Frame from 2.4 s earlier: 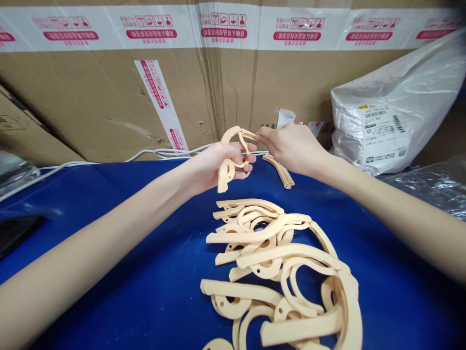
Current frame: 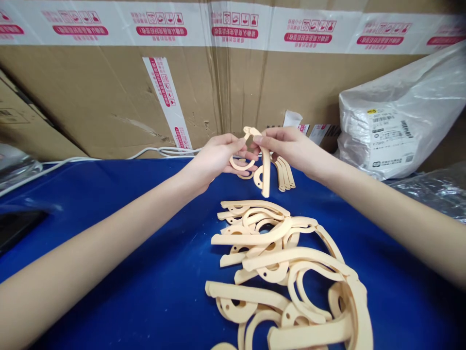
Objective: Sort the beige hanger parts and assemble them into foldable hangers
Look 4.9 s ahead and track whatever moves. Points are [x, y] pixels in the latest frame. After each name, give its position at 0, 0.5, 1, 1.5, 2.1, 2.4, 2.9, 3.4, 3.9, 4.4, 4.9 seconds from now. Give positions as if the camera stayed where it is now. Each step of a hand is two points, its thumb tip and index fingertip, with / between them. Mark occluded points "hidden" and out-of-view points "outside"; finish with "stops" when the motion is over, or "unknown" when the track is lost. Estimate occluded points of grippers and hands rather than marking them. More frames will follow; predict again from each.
beige foldable hanger: [262, 160] [266, 132] [286, 142] [256, 134] [297, 125] [298, 158] [294, 172] [285, 174] hidden hidden hidden
beige foldable hanger: [256, 208] [256, 208] [256, 208] [256, 208] [256, 208] [256, 208] [256, 208] [256, 208] [268, 182] [303, 171] [308, 139]
beige hanger hook: hidden [251, 162] [246, 170] [242, 171] stops
beige hanger end piece: hidden hidden hidden [236, 155] [199, 171] [198, 174] [197, 174] [195, 174] hidden hidden hidden
beige hanger end piece: hidden hidden hidden hidden hidden hidden hidden hidden hidden [231, 152] [197, 178]
left hand: [245, 140]/[247, 149] [250, 132]/[243, 154] [249, 148]/[245, 161] [250, 140]/[253, 150] [204, 156]/[201, 161] [201, 164]/[191, 168] [221, 169]/[216, 171] [239, 216]/[238, 206] [241, 160]/[238, 170] [235, 128]/[233, 144] [229, 138]/[227, 148]
right hand: [253, 133]/[253, 154] [280, 137]/[273, 139] [305, 97]/[303, 99] [272, 135]/[273, 136] [290, 119]/[293, 126] [297, 157]/[297, 159] [302, 175]/[294, 177] [299, 177]/[287, 181] [250, 166]/[254, 174] [275, 136]/[273, 150] [318, 86]/[314, 85]

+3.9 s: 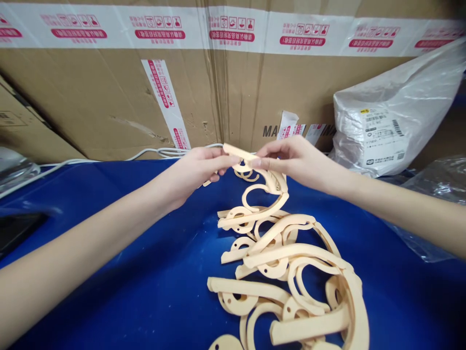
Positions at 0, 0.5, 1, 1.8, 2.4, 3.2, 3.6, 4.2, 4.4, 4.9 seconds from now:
beige foldable hanger: [266, 180] [299, 168] [304, 138] [246, 149] [241, 180] [257, 150] [267, 131] [268, 141] [330, 159] [292, 127]
beige hanger end piece: hidden [230, 152] [197, 177] hidden hidden hidden hidden hidden hidden hidden
beige hanger hook: hidden hidden hidden hidden hidden hidden hidden [247, 173] [242, 160] [240, 167]
left hand: [240, 159]/[237, 169] [234, 129]/[232, 143] [227, 138]/[226, 148] [262, 151]/[269, 157] [271, 181]/[264, 176] [256, 138]/[265, 152] [256, 129]/[235, 150] [246, 136]/[238, 162] [239, 151]/[239, 165] [250, 135]/[257, 163]
right hand: [249, 164]/[253, 173] [272, 136]/[270, 150] [312, 87]/[308, 87] [272, 148]/[272, 140] [288, 157]/[293, 166] [256, 154]/[264, 157] [255, 132]/[261, 147] [282, 144]/[282, 149] [290, 127]/[292, 147] [315, 102]/[325, 95]

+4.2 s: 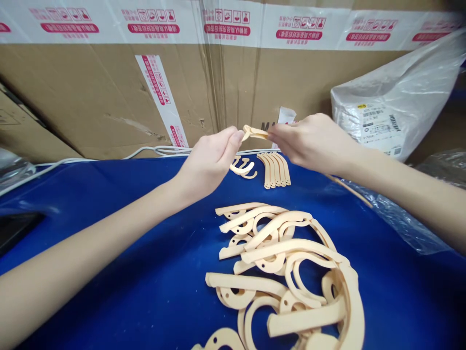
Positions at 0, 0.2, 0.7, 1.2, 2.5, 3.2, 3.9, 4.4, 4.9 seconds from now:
beige foldable hanger: [264, 136] [326, 153] [288, 122] [248, 133] [290, 167] [288, 167] hidden hidden hidden
beige foldable hanger: [309, 251] [309, 251] [309, 251] [309, 251] [309, 251] [303, 248] [330, 189] [358, 135] [235, 133]
beige hanger hook: [242, 167] [238, 155] [236, 163] [233, 170] [233, 170] [233, 170] [233, 170] [233, 170] hidden
beige hanger end piece: hidden hidden hidden [228, 158] [207, 161] [191, 172] hidden hidden hidden
beige hanger end piece: hidden hidden hidden hidden hidden hidden [236, 172] [191, 173] hidden
left hand: [241, 130]/[233, 157] [235, 147]/[235, 161] [246, 131]/[254, 158] [241, 133]/[250, 140] [218, 169]/[222, 160] [262, 261]/[256, 244] [239, 130]/[238, 151] [212, 143]/[210, 147] [242, 164]/[246, 139]
right hand: [279, 139]/[279, 145] [287, 121]/[288, 142] [311, 95]/[321, 89] [263, 136]/[264, 137] [297, 171]/[289, 171] [276, 242]/[280, 243] [266, 140]/[281, 156] [307, 86]/[297, 90] [280, 126]/[291, 123]

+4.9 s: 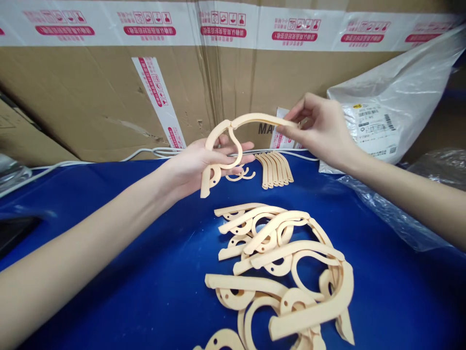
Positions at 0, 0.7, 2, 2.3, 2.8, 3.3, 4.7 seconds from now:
beige foldable hanger: [233, 134] [238, 174] [316, 172] [307, 160] [254, 133] [308, 123] [294, 169]
beige hanger arm: [266, 120] [300, 156] [292, 169] [292, 169] [292, 169] [292, 169] [289, 171]
beige hanger hook: hidden hidden [250, 140] [233, 169] stops
beige hanger end piece: hidden hidden hidden hidden [226, 167] [214, 150] [184, 178]
left hand: [240, 165]/[243, 141] [256, 172]/[261, 166] [244, 129]/[241, 150] [245, 152]/[235, 161] [250, 133]/[250, 147] [220, 138]/[219, 152] [283, 190]/[286, 172]
right hand: [276, 127]/[288, 124] [288, 152]/[301, 160] [278, 123]/[279, 141] [284, 113]/[279, 114] [273, 132]/[277, 134] [300, 111]/[294, 128] [288, 164]/[282, 165]

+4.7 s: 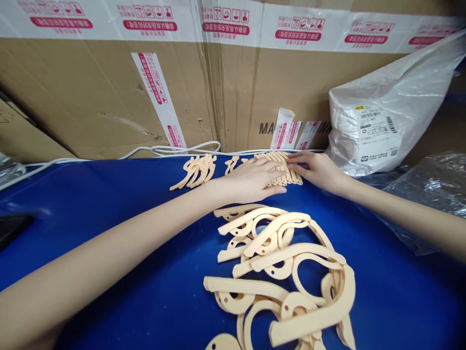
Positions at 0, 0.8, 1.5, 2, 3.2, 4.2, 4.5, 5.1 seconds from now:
beige foldable hanger: [307, 256] [307, 256] [304, 255] [320, 219] [310, 150] [219, 139] [208, 142] [182, 144]
left hand: [284, 191]/[287, 173] [280, 192]/[291, 176] [262, 240]/[248, 237] [269, 179]/[264, 199] [180, 154]/[171, 153] [212, 166]/[244, 131] [223, 123]/[222, 130] [208, 114]/[199, 116]
right hand: [289, 165]/[282, 166] [291, 169]/[281, 164] [297, 263]/[299, 252] [305, 196]/[316, 192] [306, 104]/[303, 104] [264, 129]/[264, 133] [257, 136]/[259, 147] [280, 123]/[280, 120]

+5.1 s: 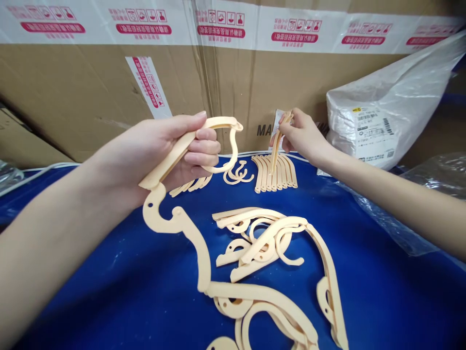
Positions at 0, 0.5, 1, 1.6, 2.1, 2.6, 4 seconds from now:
beige foldable hanger: [178, 156] [177, 154] [172, 151] [172, 152] [170, 151] stops
beige hanger arm: [278, 144] [275, 138] [268, 138] [257, 172] [257, 173] [266, 170] [258, 173]
left hand: [204, 125]/[194, 131] [201, 125]/[191, 128] [197, 122]/[187, 128] [196, 120]/[192, 129] [197, 119]/[190, 130] [194, 113]/[189, 125] [192, 119]/[188, 121]
right hand: [277, 128]/[277, 125] [267, 130]/[268, 122] [279, 142]/[268, 136] [275, 180]/[259, 176] [275, 168]/[262, 164] [265, 154]/[262, 153] [258, 194]/[257, 157]

